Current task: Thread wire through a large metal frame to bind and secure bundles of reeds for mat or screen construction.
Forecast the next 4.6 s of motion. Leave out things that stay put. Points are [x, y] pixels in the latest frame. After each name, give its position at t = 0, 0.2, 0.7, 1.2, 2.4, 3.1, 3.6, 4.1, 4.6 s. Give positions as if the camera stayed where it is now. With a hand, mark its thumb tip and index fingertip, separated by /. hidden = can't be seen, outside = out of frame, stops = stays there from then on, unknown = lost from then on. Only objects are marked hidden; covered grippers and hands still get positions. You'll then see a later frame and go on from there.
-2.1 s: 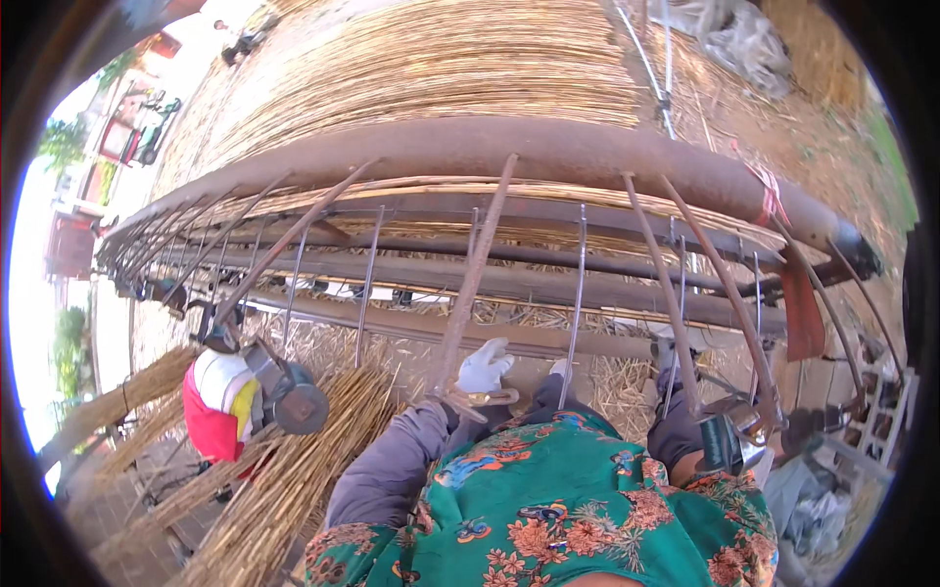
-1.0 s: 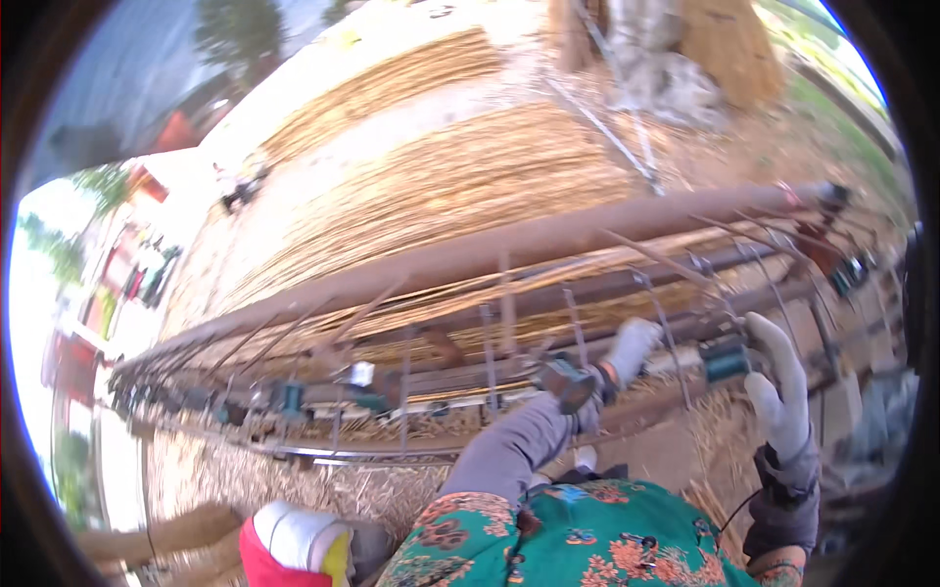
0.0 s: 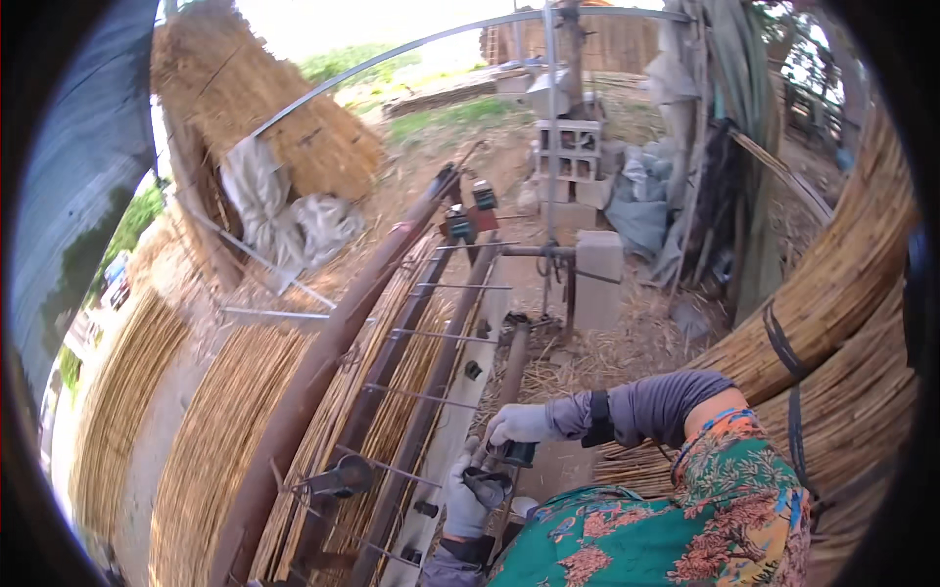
green wire spool in metal bracket: [514, 449] [559, 484] [546, 503] [566, 436] [526, 424] [496, 422] [469, 421] [533, 437] [412, 355]
small green wire spool: [486, 486] [543, 506] [529, 511] hidden hidden hidden [467, 441] [543, 452] hidden
left hand: [465, 456]/[482, 440] [526, 473]/[542, 454] [525, 471]/[517, 437] [445, 460]/[436, 461] [348, 410]/[345, 402] [344, 402]/[346, 387] [360, 425]/[364, 420] [445, 416]/[471, 402] [473, 447]/[437, 441]
right hand: [493, 445]/[487, 447] [543, 470]/[533, 472] [530, 489]/[506, 491] [541, 431]/[542, 441] [506, 411]/[508, 412] [375, 421]/[367, 424] [437, 395]/[415, 431] [514, 444]/[512, 441] [385, 372]/[371, 356]

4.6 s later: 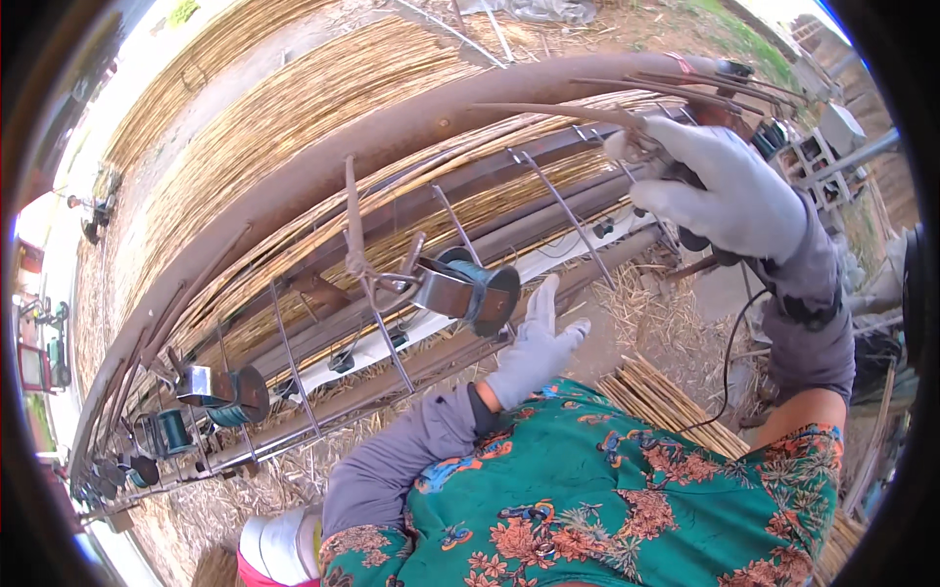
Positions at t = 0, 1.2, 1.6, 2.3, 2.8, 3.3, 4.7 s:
green wire spool in metal bracket: [693, 220] [622, 192] stops
green wire spool in metal bracket: [470, 292] [538, 361] [533, 516] [575, 475] [533, 389] [497, 316] [487, 327]
small green wire spool: hidden [496, 399] [501, 507] [553, 471] hidden hidden [457, 337]
left hand: [577, 321]/[546, 274] [487, 348]/[508, 360] [532, 480]/[553, 472] [469, 341]/[461, 320] [369, 210]/[409, 195] [382, 199]/[378, 181] [386, 244]/[398, 230]
right hand: [646, 200]/[632, 157] [523, 329]/[514, 319] [533, 496]/[526, 488] [572, 447]/[560, 446] [408, 238]/[393, 233] [494, 297]/[489, 294] [480, 288]/[434, 295]

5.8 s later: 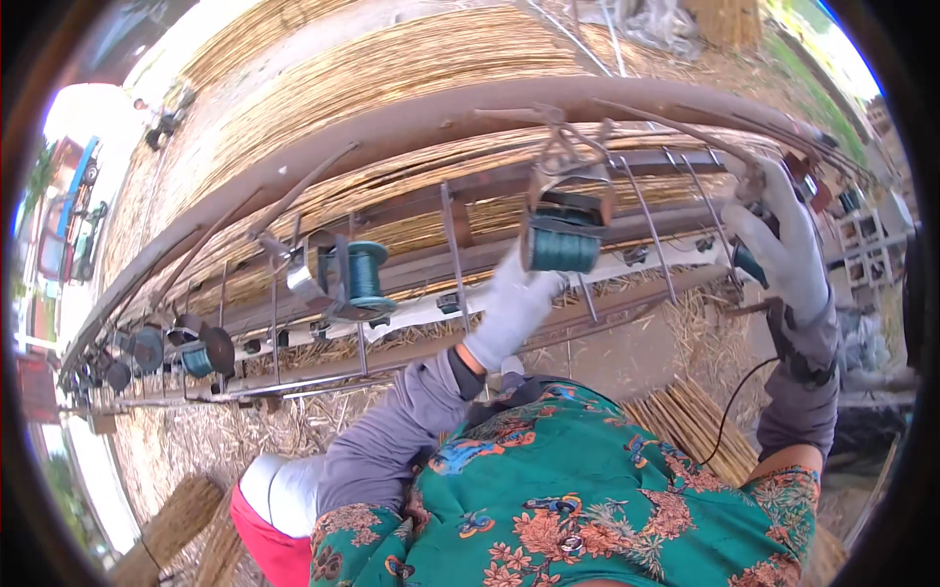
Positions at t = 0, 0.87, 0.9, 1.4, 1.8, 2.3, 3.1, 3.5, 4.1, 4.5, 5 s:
green wire spool in metal bracket: [754, 257] [733, 243] [733, 238] [549, 231] stops
green wire spool in metal bracket: [564, 227] [564, 227] [564, 227] [393, 244] [514, 209] [475, 503] [490, 514] [486, 376] [446, 306] [524, 412] [433, 308]
small green wire spool: hidden hidden hidden [396, 399] [405, 403] [437, 492] [459, 497] [440, 412] [418, 297] [416, 295] [413, 292]
left hand: [563, 272]/[561, 237] [470, 286]/[476, 287] [470, 293]/[476, 292] [403, 361]/[422, 373] [404, 349]/[432, 363] [467, 472]/[496, 464] [440, 444]/[469, 413] [432, 282]/[440, 307] [369, 209]/[382, 200] [413, 189]/[417, 170] [391, 206]/[423, 201]
right hand: [736, 210]/[742, 162] [741, 206]/[730, 163] [735, 201]/[726, 155] [322, 297]/[368, 207] [417, 150]/[435, 144] [475, 495]/[471, 481] [478, 493]/[473, 475] [486, 357]/[476, 359] [438, 274]/[425, 278] [525, 384]/[524, 383] [431, 281]/[424, 278]

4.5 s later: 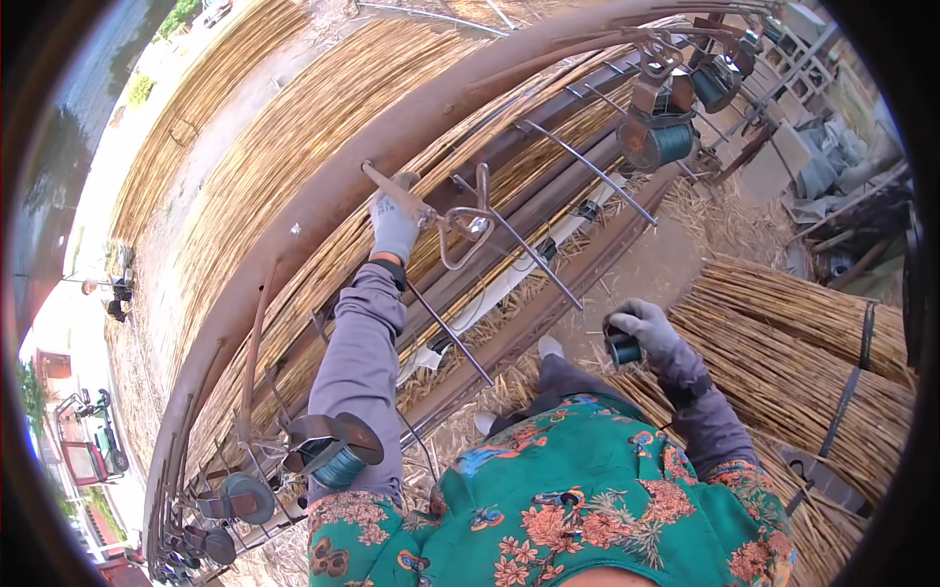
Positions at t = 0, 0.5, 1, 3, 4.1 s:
green wire spool in metal bracket: [623, 346] [495, 300] [515, 271] [475, 292] [475, 292]
green wire spool in metal bracket: [335, 451] [335, 451] [335, 451] [334, 451] [610, 488]
left hand: [420, 199]/[414, 180] [442, 203]/[470, 185] [403, 255]/[414, 241] [449, 318]/[443, 308] [582, 475]/[595, 453]
right hand: [616, 319]/[612, 319] [487, 271]/[477, 274] [497, 236]/[469, 252] [338, 460]/[244, 393] [589, 490]/[587, 476]

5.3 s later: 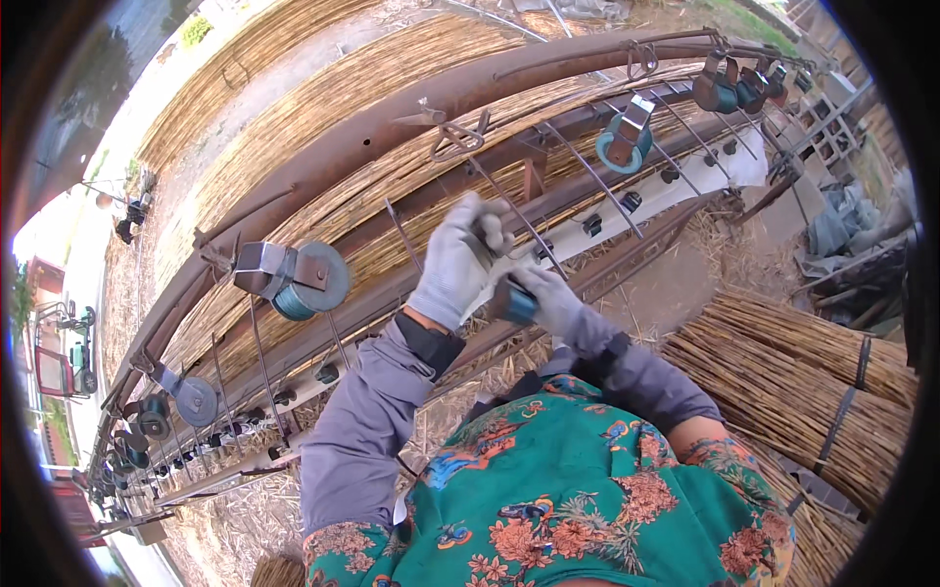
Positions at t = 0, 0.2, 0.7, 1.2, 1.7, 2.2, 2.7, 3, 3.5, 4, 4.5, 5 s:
green wire spool in metal bracket: [515, 301] [523, 294] [539, 280] [619, 377] [571, 330] [521, 283] [651, 308] [584, 183] [509, 211] [487, 202] stops
small green wire spool: hidden hidden hidden [602, 374] [551, 335] [496, 294] [577, 365] [535, 365] hidden hidden hidden hidden
left hand: [473, 194]/[506, 215] [439, 176]/[472, 173] [414, 175]/[416, 167] [428, 166]/[425, 161] [455, 172]/[482, 169] [432, 218]/[441, 210] [551, 298]/[584, 285] [533, 329]/[539, 322] [519, 353]/[520, 344] [537, 337]/[534, 319] [411, 229]/[400, 211] [415, 184]/[406, 172]
right hand: [513, 294]/[500, 285] [449, 215]/[432, 213] [536, 258]/[534, 261] [607, 350]/[600, 349] [490, 223]/[493, 224] [504, 246]/[468, 264] [611, 302]/[555, 284] [492, 178]/[483, 124] [546, 258]/[544, 138] [641, 197]/[640, 200] [607, 109]/[603, 105] [588, 104]/[584, 103]

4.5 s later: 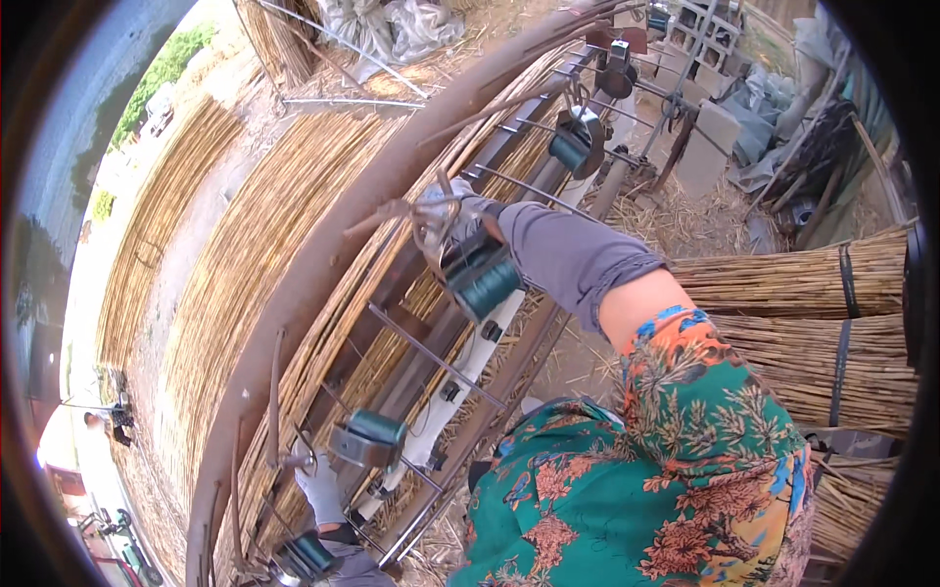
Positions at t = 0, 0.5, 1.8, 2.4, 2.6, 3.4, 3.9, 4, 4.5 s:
green wire spool in metal bracket: [369, 439] [369, 439] [369, 439] [369, 439] [369, 439] [369, 439] [369, 439] [369, 439] outside
left hand: [319, 453]/[304, 439] [305, 402]/[293, 391] [305, 386]/[293, 383] [310, 401]/[294, 394] [346, 447]/[328, 434] outside/[307, 575] [306, 515]/[300, 505] [296, 493]/[299, 491] [283, 563]/[285, 554]
right hand: [436, 222]/[433, 214] [425, 209]/[423, 207] [414, 198]/[411, 191] [452, 244]/[435, 224] [461, 323]/[446, 303] [420, 404]/[422, 390] [424, 388]/[427, 379] [416, 395]/[414, 384] outside

